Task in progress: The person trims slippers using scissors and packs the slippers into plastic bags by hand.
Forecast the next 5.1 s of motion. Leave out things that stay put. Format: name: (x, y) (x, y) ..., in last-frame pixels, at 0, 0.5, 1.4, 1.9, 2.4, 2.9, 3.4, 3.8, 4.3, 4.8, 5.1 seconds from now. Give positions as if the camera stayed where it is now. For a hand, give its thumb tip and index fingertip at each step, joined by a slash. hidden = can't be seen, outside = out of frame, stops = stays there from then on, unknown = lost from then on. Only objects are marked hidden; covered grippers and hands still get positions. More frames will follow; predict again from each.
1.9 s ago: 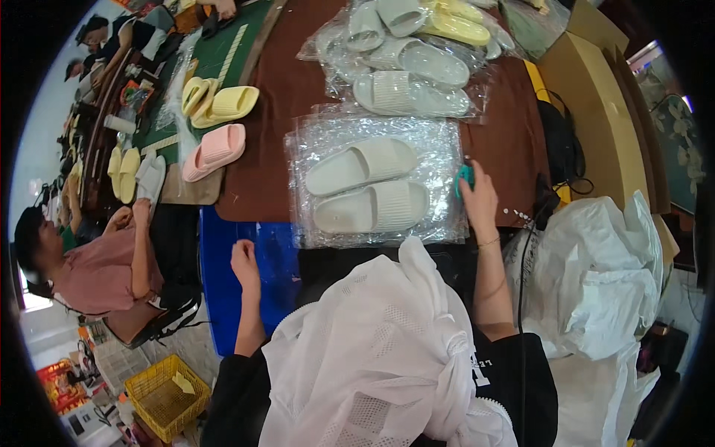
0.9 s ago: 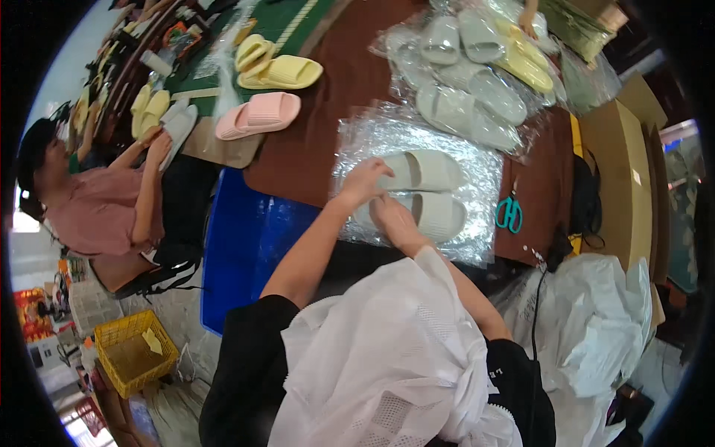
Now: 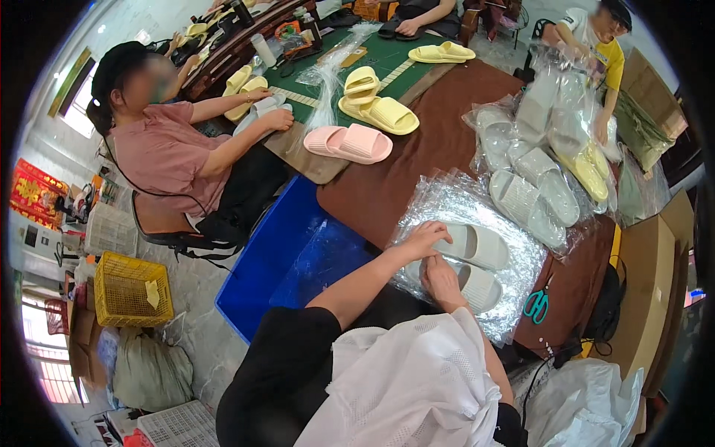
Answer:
light grey slipper: (467, 242) (470, 240) (481, 233) (465, 237) (462, 237) (465, 224) (485, 243) (469, 209) (441, 236) (461, 250) (459, 251)
light grey slipper: (467, 284) (467, 282) (488, 297) (488, 297) (488, 297) (488, 297) (476, 291) (492, 286) (498, 287) (493, 289) (484, 283)
left hand: (437, 255)/(451, 242) (425, 244)/(438, 232) (447, 243)/(460, 231) (424, 244)/(438, 232) (416, 245)/(431, 231) (417, 231)/(428, 217) (462, 231)/(486, 233) (452, 182)/(487, 164) (436, 215)/(440, 195) (471, 250)/(490, 229) (470, 256)/(490, 234)
right hand: (429, 272)/(431, 261) (411, 257)/(413, 256) (482, 289)/(480, 287) (532, 358)/(527, 356) (541, 351)/(537, 351) (526, 324)/(523, 324) (458, 285)/(467, 286) (484, 303)/(490, 311) (482, 299)/(493, 301) (475, 290)/(491, 285) (469, 291)/(485, 281)

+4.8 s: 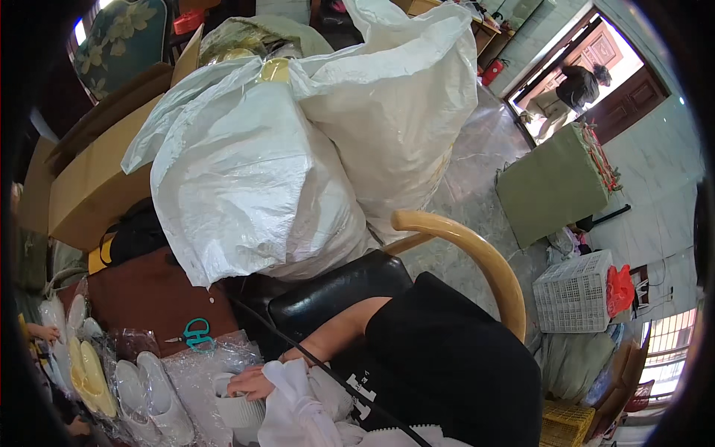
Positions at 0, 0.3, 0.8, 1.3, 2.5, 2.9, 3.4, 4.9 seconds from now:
light grey slipper: (246, 425) (249, 428) (255, 434) (261, 433) outside outside stops
light grey slipper: (238, 405) (242, 402) (248, 410) (244, 413) outside outside stops
left hand: (237, 419)/(210, 419) (241, 415)/(212, 416) (251, 421)/(220, 423) (276, 434)/outside outside outside outside (259, 446)/outside
right hand: (253, 400)/(237, 395) (258, 393)/(238, 392) (261, 401)/(239, 403) (255, 382)/(233, 378) (258, 365)/(235, 367) (252, 357)/(233, 363) (261, 363)/(235, 369) (247, 383)/(227, 388)

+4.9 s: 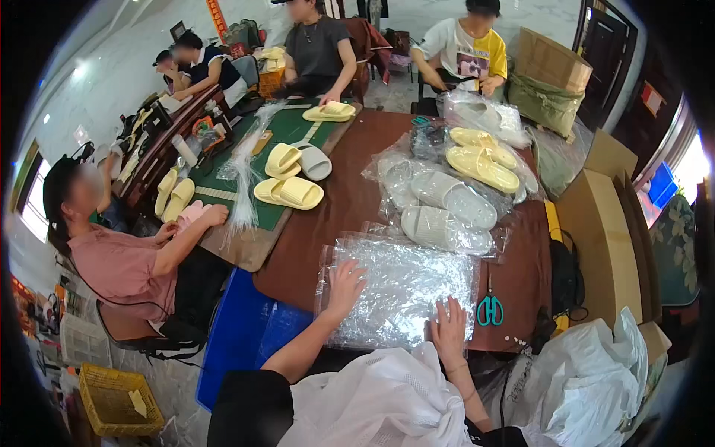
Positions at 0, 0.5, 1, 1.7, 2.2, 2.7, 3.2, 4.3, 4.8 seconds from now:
light grey slipper: (452, 198) (452, 198) (456, 183) (385, 276) (377, 279) (381, 279) stops
light grey slipper: (447, 231) (447, 231) (437, 218) (393, 314) (393, 315) (398, 316) (396, 317) (395, 312) (401, 312)
clear plastic bag: (450, 216) (450, 216) (449, 201) (389, 297) (384, 298) (388, 300) (385, 300) (391, 296) (405, 296)
left hand: (366, 285)/(366, 272) (428, 212)/(424, 194) (432, 170)/(428, 166) (407, 277)/(418, 265) (342, 288)/(319, 275) (354, 295)/(348, 285) (352, 304)/(347, 291) (368, 312)/(379, 288) (392, 297)/(386, 280)

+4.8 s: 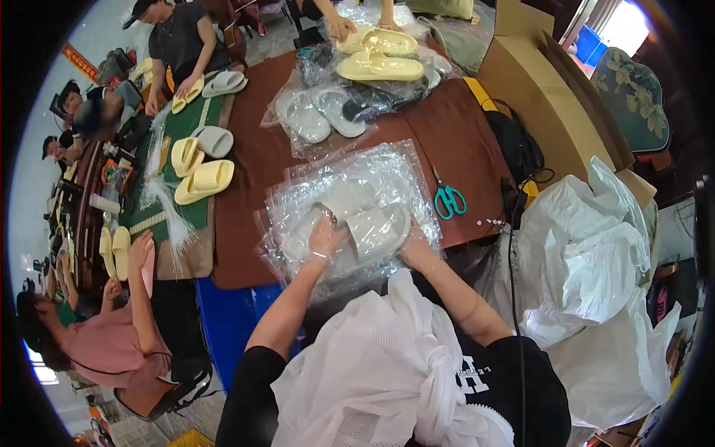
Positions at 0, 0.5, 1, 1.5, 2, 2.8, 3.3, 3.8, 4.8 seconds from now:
teal-handled scissors: (448, 198) (448, 198) (448, 198) (448, 198) (448, 198) (448, 198) (448, 198) (442, 194) (362, 252)
light grey slipper: (330, 215) (345, 211) (338, 210) (345, 207) (343, 209) (297, 207) (322, 220) stops
light grey slipper: (363, 240) (376, 242) (363, 246) (372, 246) (369, 245) (345, 239) (356, 237) (354, 231) (354, 227)
clear plastic bag: (352, 223) (366, 224) (359, 225) (364, 224) (360, 225) (354, 220) stops
left hand: (347, 229)/(333, 215) (355, 230)/(356, 217) (344, 232)/(342, 224) (350, 233)/(349, 226) (351, 230)/(351, 223) (314, 230)/(312, 221) (346, 225)/(340, 219) (344, 221)/(335, 216) (332, 237)/(330, 234)
right hand: (393, 243)/(384, 226) (426, 225)/(419, 208) (389, 224)/(394, 198) (415, 200)/(414, 186) (393, 217)/(400, 192) (394, 224)/(399, 198) (409, 214)/(403, 195) (448, 205)/(450, 185) (350, 245)/(350, 255)

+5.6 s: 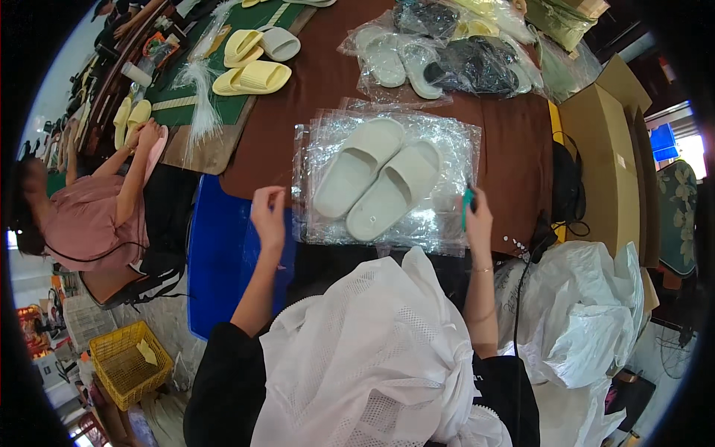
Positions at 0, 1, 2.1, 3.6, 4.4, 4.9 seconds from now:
teal-handled scissors: (468, 203) (485, 205) stops
light grey slipper: (357, 168) (361, 159) (359, 162) (360, 158) stops
light grey slipper: (394, 190) (398, 186) (399, 185) (403, 184) (380, 184) (380, 184)
left hand: (282, 194)/(281, 192) (376, 189)/(368, 168) (381, 191)/(370, 165) (381, 190)/(370, 164) (364, 187)/(353, 165) (365, 187)/(355, 163)
right hand: (461, 200)/(470, 187) (378, 219)/(379, 215) (376, 216)/(377, 208) (376, 217)/(379, 212) (454, 208)/(452, 210) (522, 257)/(517, 257)

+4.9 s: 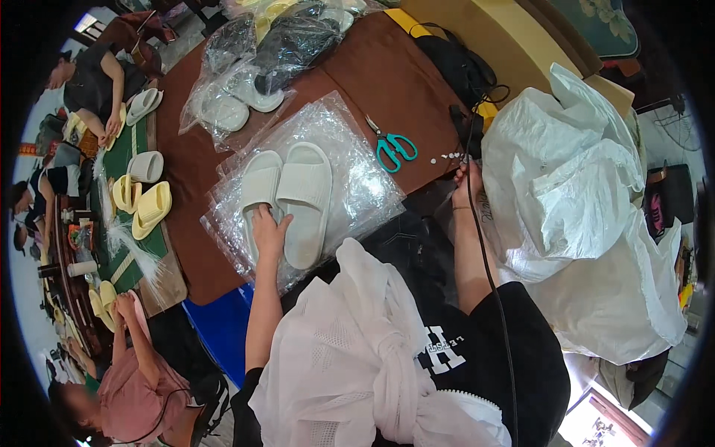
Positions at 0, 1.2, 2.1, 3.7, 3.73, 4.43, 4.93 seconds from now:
light grey slipper: (260, 199) (261, 194) (308, 240) (150, 248) stops
light grey slipper: (304, 202) (313, 198) (319, 152) (177, 242) (176, 240) stops
left hand: (289, 216)/(267, 206) (251, 198)/(253, 191) (313, 242)/(316, 235) (158, 262)/(153, 263) (157, 255)/(153, 260) (285, 210)/(265, 193) (289, 211)/(269, 192)
right hand: (472, 160)/(468, 163) (327, 188)/(324, 155) (307, 130)/(307, 125) (342, 186)/(335, 175) (341, 186)/(335, 176) (333, 173)/(330, 170) (333, 48)/(338, 50)

